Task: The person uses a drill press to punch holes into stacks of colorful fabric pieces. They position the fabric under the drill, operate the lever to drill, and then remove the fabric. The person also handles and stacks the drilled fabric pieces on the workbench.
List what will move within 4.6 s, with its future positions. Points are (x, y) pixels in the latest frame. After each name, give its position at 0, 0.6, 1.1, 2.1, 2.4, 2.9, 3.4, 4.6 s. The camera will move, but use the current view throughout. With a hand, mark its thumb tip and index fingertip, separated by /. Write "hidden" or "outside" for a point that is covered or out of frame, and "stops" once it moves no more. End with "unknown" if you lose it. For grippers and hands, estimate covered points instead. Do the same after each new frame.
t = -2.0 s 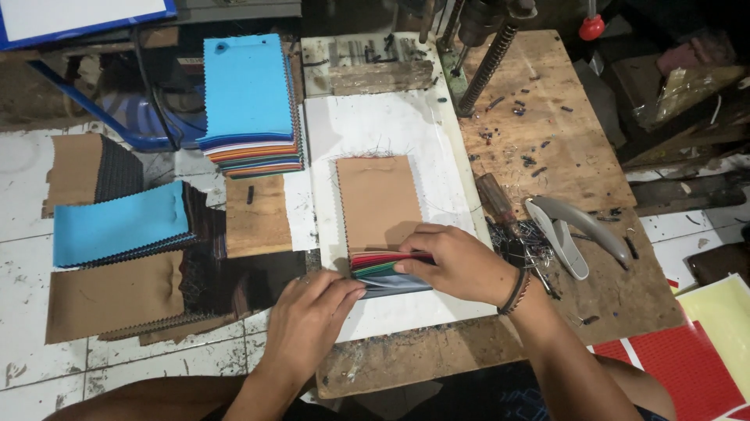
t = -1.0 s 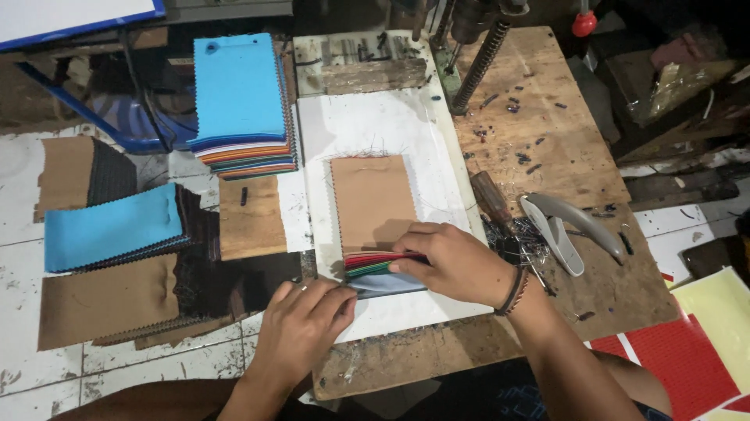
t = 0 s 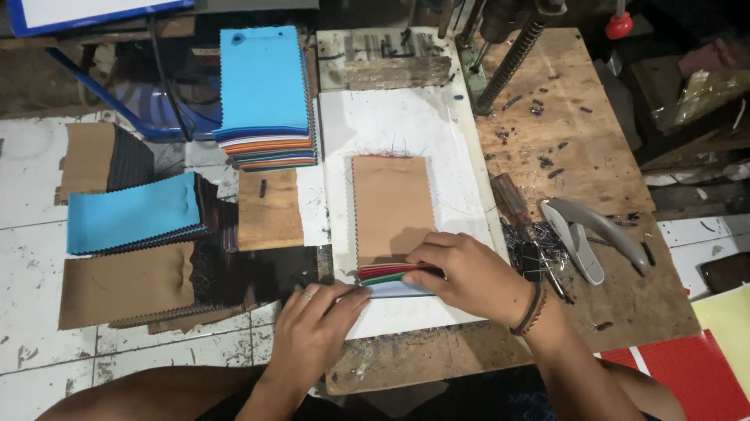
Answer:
left hand: (362, 305)/(365, 292) (365, 307)/(352, 301) (371, 311)/(364, 284) (366, 306)/(368, 289) (365, 302)/(365, 288) (366, 300)/(361, 290) (367, 300)/(364, 293) (367, 313)/(363, 274)
right hand: (407, 278)/(407, 266) (404, 287)/(401, 269) (455, 277)/(441, 262) (436, 284)/(427, 276) (431, 305)/(426, 287) (437, 299)/(431, 288) (442, 295)/(437, 289) (423, 292)/(433, 266)

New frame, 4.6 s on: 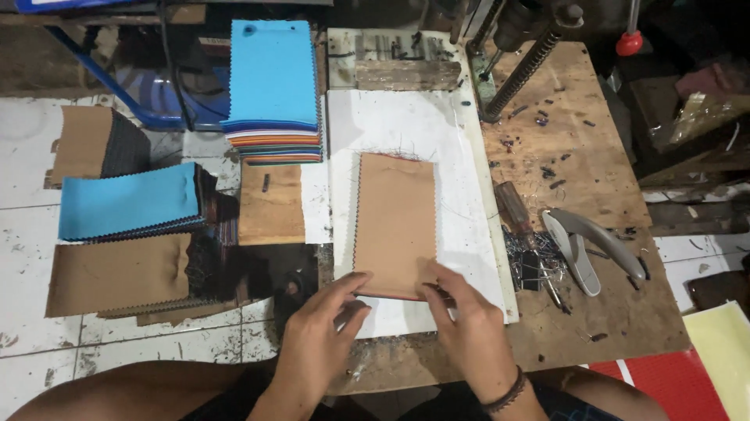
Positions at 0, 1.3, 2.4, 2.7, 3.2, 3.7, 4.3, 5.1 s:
tan-topped fabric swatch bundle: (395, 226) (397, 228) (401, 234) (405, 239) (416, 248) (409, 252) (400, 243) (409, 240)
gray plier stapler: (588, 244) (588, 244) (588, 244) (588, 244) (586, 201) (437, 212) (427, 209) (410, 204)
left hand: (368, 315)/(366, 276) (330, 328)/(370, 290) (366, 317)/(378, 295) (392, 319)/(396, 306) (382, 266)/(381, 247) (395, 238)/(381, 200) (389, 236)/(373, 200) (392, 234)/(377, 206)
right hand: (425, 296)/(436, 270) (435, 286)/(444, 268) (441, 309)/(440, 295) (513, 254)/(514, 241) (566, 205)/(570, 180) (411, 206)/(412, 183) (404, 201)/(407, 189) (389, 193)/(391, 177)

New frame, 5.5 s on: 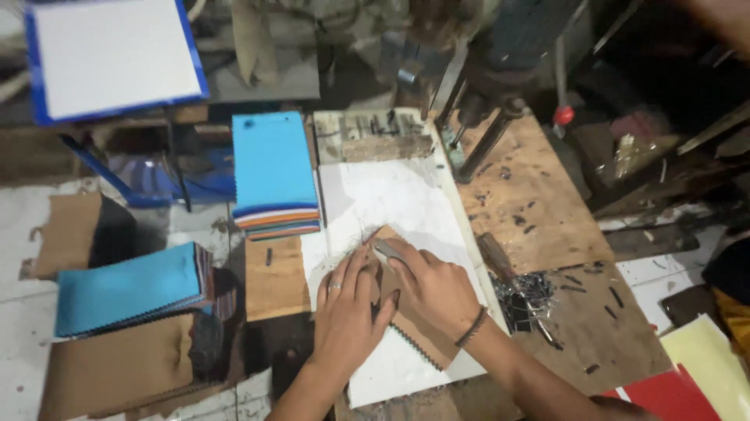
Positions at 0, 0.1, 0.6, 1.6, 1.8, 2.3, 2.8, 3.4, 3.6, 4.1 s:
tan-topped fabric swatch bundle: (410, 301) (412, 301) (413, 297) (412, 278) (414, 277) (408, 277) (413, 275) (413, 250) stops
gray plier stapler: (401, 264) (404, 267) (403, 263) (538, 284) (561, 288) (561, 288) (561, 288) hidden hidden hidden
left hand: (394, 297)/(374, 274) (394, 296)/(374, 269) (393, 294)/(376, 261) (403, 277)/(389, 244) (414, 338)/(410, 307) (382, 366)/(398, 343) (389, 364)/(401, 340) (151, 371)/(142, 355) (141, 337)/(122, 317) (174, 315)/(143, 306)
right hand: (394, 268)/(390, 243) (392, 266)/(389, 245) (399, 265)/(392, 241) (525, 279)/(518, 266) (481, 338)/(466, 311) (457, 349)/(451, 332) (458, 344)/(452, 329) (199, 331)/(195, 317) (183, 283)/(189, 271) (168, 270)/(204, 263)

